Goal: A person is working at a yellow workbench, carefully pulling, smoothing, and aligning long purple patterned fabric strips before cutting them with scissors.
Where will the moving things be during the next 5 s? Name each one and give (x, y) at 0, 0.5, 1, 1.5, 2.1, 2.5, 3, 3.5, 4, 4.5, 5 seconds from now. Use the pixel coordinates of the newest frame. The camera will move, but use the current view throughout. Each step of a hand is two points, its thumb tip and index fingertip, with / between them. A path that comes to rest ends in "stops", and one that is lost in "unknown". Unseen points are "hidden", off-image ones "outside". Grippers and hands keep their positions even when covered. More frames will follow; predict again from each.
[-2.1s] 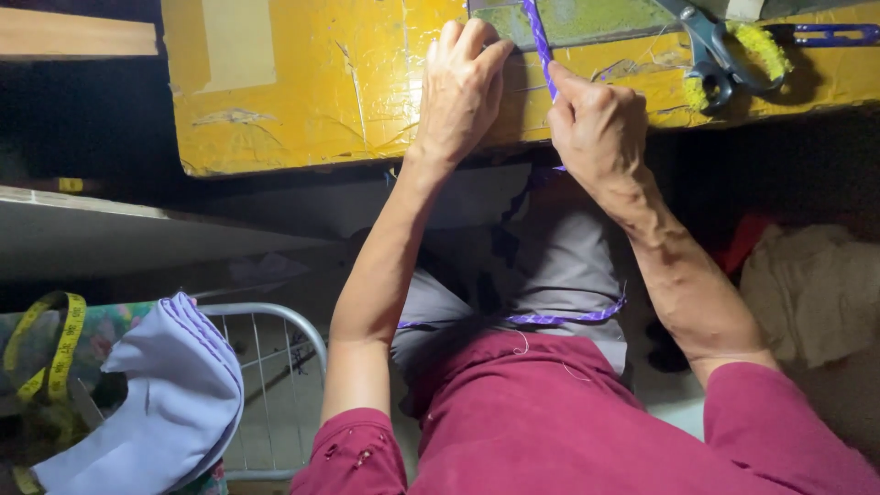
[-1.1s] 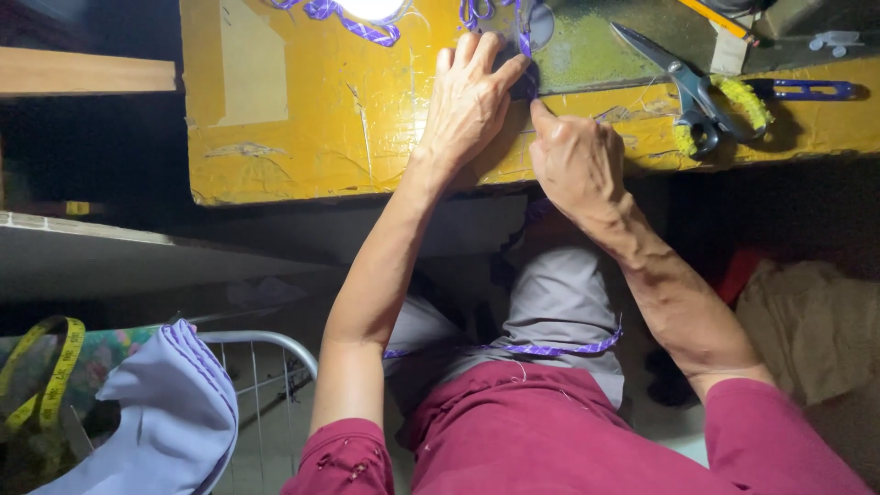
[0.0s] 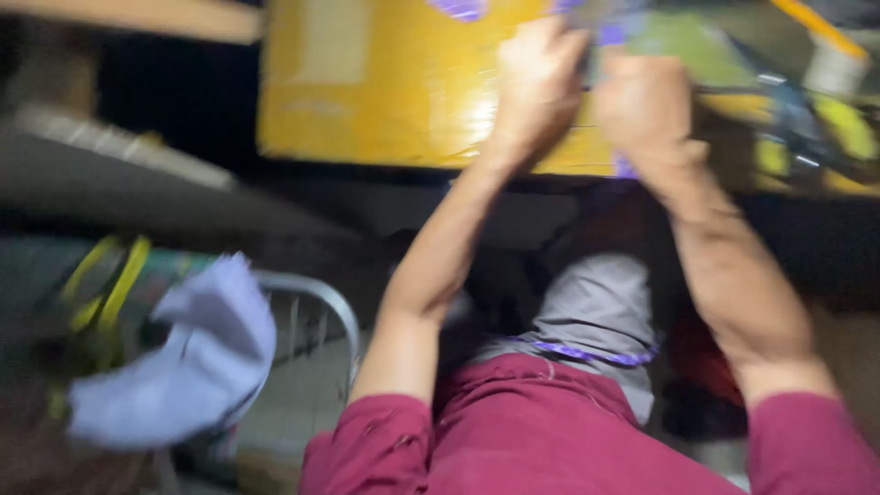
purple plaid fabric strip: (609, 48) (630, 76) (650, 101) (627, 99) (622, 72) (619, 57) (620, 38) (624, 56) (630, 76) (625, 63) (622, 35)
left hand: (571, 61)/(581, 53) (581, 47)/(575, 54) (612, 57)/(609, 45) (585, 59)/(601, 50) (588, 60)/(621, 41) (585, 54)/(620, 25) (574, 44)/(596, 8) (575, 44)/(593, 10) (583, 62)/(614, 40) (581, 64)/(624, 23) (580, 49)/(603, 2)

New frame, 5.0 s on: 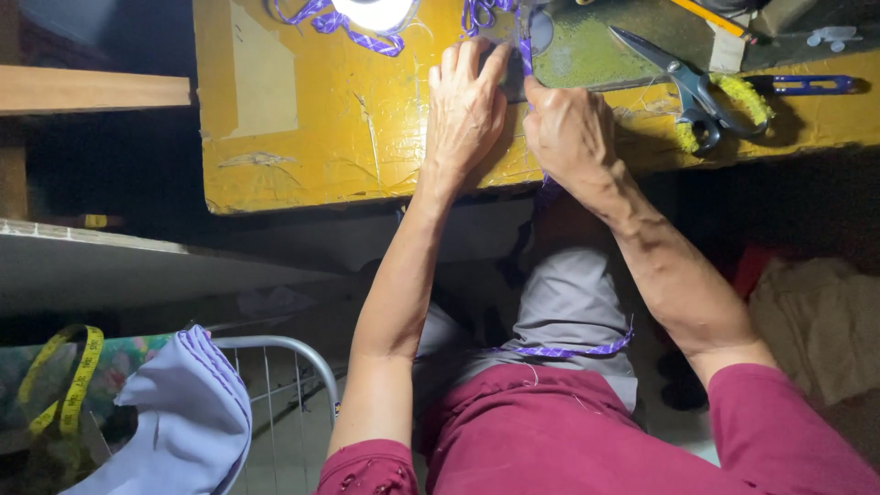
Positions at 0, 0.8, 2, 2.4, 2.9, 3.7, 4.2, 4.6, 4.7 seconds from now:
purple plaid fabric strip: (528, 69) (540, 107) (557, 137) (558, 158) (558, 189) (555, 147) stops
left hand: (494, 87)/(504, 44) (496, 88)/(501, 62) (516, 205)/(503, 224) (561, 215)/(563, 216) (598, 312)/(612, 306) (502, 110)/(540, 63) (506, 94)/(536, 75) stops
right hand: (541, 109)/(527, 77) (542, 120)/(545, 85) (559, 119)/(558, 135) (603, 145)/(598, 163) (605, 208)/(598, 188) (579, 184)/(561, 154) (583, 186)/(562, 154) stops

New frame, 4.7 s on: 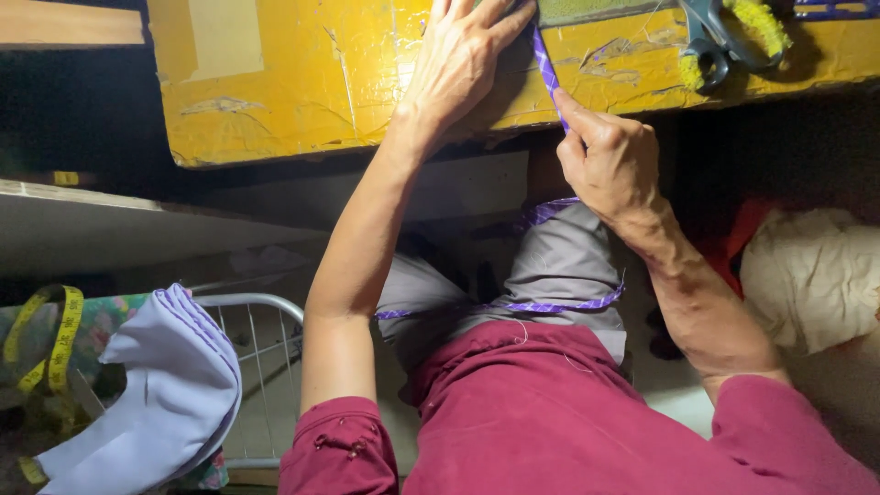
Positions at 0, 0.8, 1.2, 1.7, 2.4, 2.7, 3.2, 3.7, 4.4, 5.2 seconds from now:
purple plaid fabric strip: (551, 80) (538, 60) (532, 44) (526, 22) outside (529, 12) (540, 49) (535, 39) (527, 20) outside
left hand: (494, 29)/(530, 1) (494, 9)/outside (484, 1)/outside (502, 19)/outside (460, 0)/outside outside (492, 12)/(519, 2) (485, 25)/outside (482, 18)/outside (465, 7)/outside
right hand: (581, 132)/(556, 89) (559, 123)/(543, 82) (549, 106)/(534, 64) (540, 75)/(526, 30) (528, 27)/outside (527, 14)/outside (559, 72)/(541, 34) (561, 86)/(540, 46) (545, 81)/(527, 35) (526, 21)/outside

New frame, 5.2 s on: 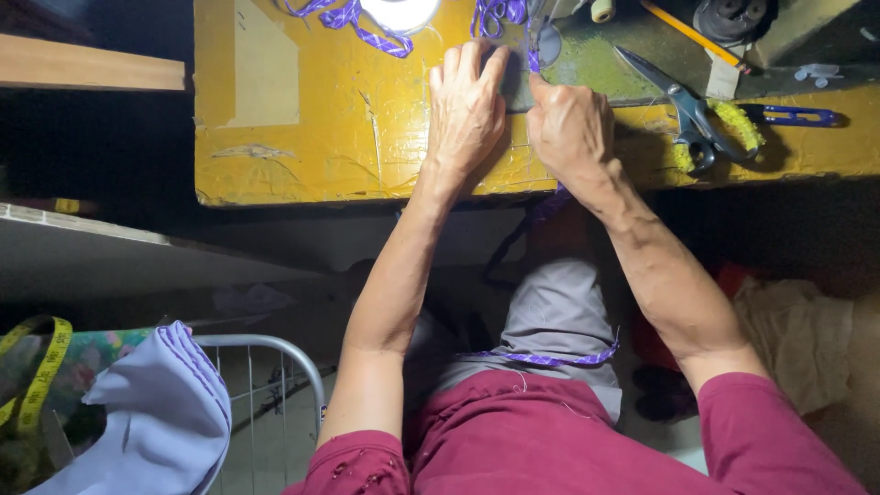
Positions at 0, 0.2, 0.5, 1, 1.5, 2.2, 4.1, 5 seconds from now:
purple plaid fabric strip: (533, 66) (536, 64) (550, 114) (552, 122) (549, 113) (539, 87) (556, 167) (551, 137)
left hand: (489, 88)/(502, 49) (488, 89)/(500, 52) (498, 93)/(511, 81) (504, 108)/(530, 88) (521, 104)/(544, 84) (504, 97)/(537, 73) unknown
right hand: (541, 104)/(535, 73) (546, 93)/(535, 64) (551, 126)/(547, 111) (567, 147)/(559, 114) (565, 158)/(552, 121) (547, 124)/(542, 106) (574, 207)/(562, 179) (562, 187)/(554, 177)

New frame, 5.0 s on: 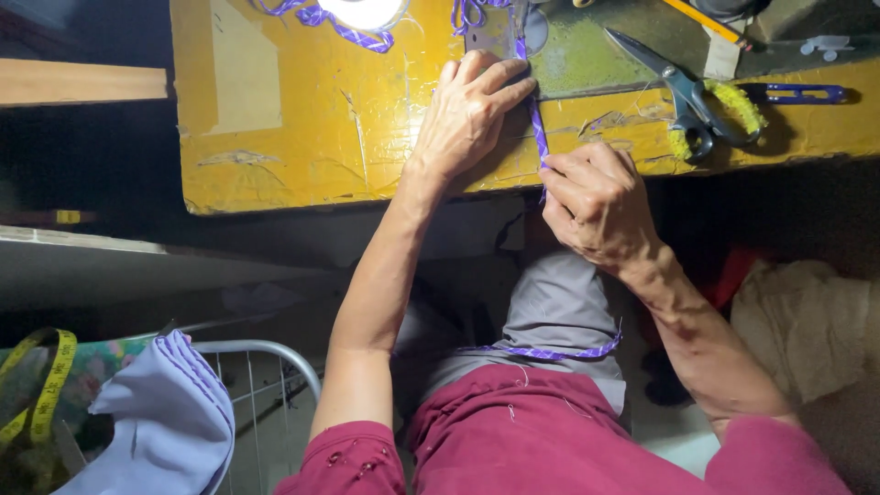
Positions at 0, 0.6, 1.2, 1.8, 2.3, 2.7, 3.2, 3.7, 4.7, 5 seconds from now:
purple plaid fabric strip: (539, 131) (529, 118) (523, 97) (518, 93) (529, 130) (532, 118) (539, 126) (533, 111) (523, 80) (522, 67)
left hand: (508, 93)/(532, 79) (499, 92)/(527, 72) (492, 93)/(523, 68) (478, 81)/(503, 49) (462, 81)/(485, 31) (464, 88)/(485, 48) (499, 98)/(526, 88) (491, 99)/(519, 82) (482, 86)/(507, 50) (478, 80)/(487, 44)
right hand: (551, 183)/(542, 173) (537, 160)/(527, 148) (533, 133)/(525, 117) (534, 110)/(520, 92) (546, 90)/(527, 71) (520, 143)/(542, 139) (544, 140)/(543, 127) (553, 148)/(535, 112) (536, 125)/(526, 85) (535, 102)/(524, 66)

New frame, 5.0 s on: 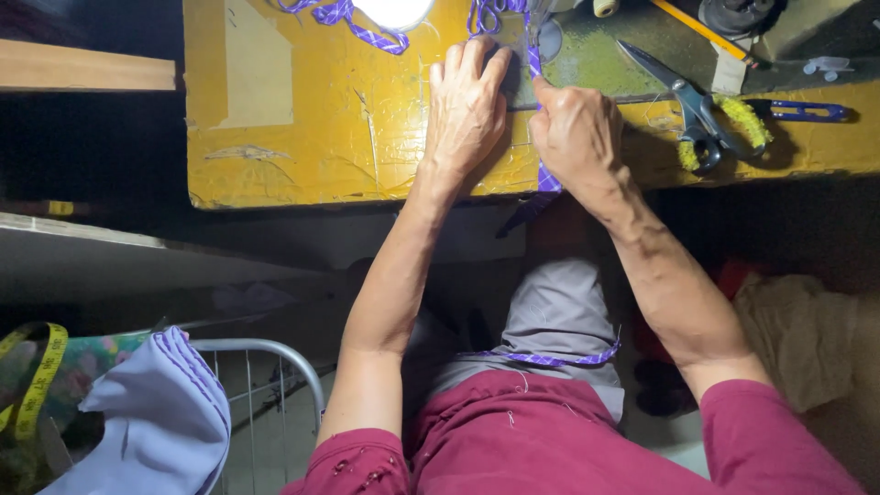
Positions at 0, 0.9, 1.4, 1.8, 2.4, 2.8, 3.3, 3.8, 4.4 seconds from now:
purple plaid fabric strip: (536, 74) (558, 112) (558, 112) (554, 110) (557, 115) (553, 108) (545, 104) (543, 94) (540, 77)
left hand: (492, 85)/(504, 50) (505, 98)/(543, 69) (530, 98)/(548, 78) (502, 99)/(532, 76) (519, 100)/(546, 75) (515, 100)/(545, 77) (508, 93)/(540, 74) (501, 90)/(536, 69) (499, 89)/(537, 58)
right hand: (548, 109)/(538, 73) (576, 118)/(567, 103) (571, 118)/(560, 83) (569, 122)/(555, 87) (580, 148)/(564, 110) (571, 158)/(556, 118) (557, 159)/(544, 122) (555, 145)/(542, 106) (554, 128)/(539, 86)

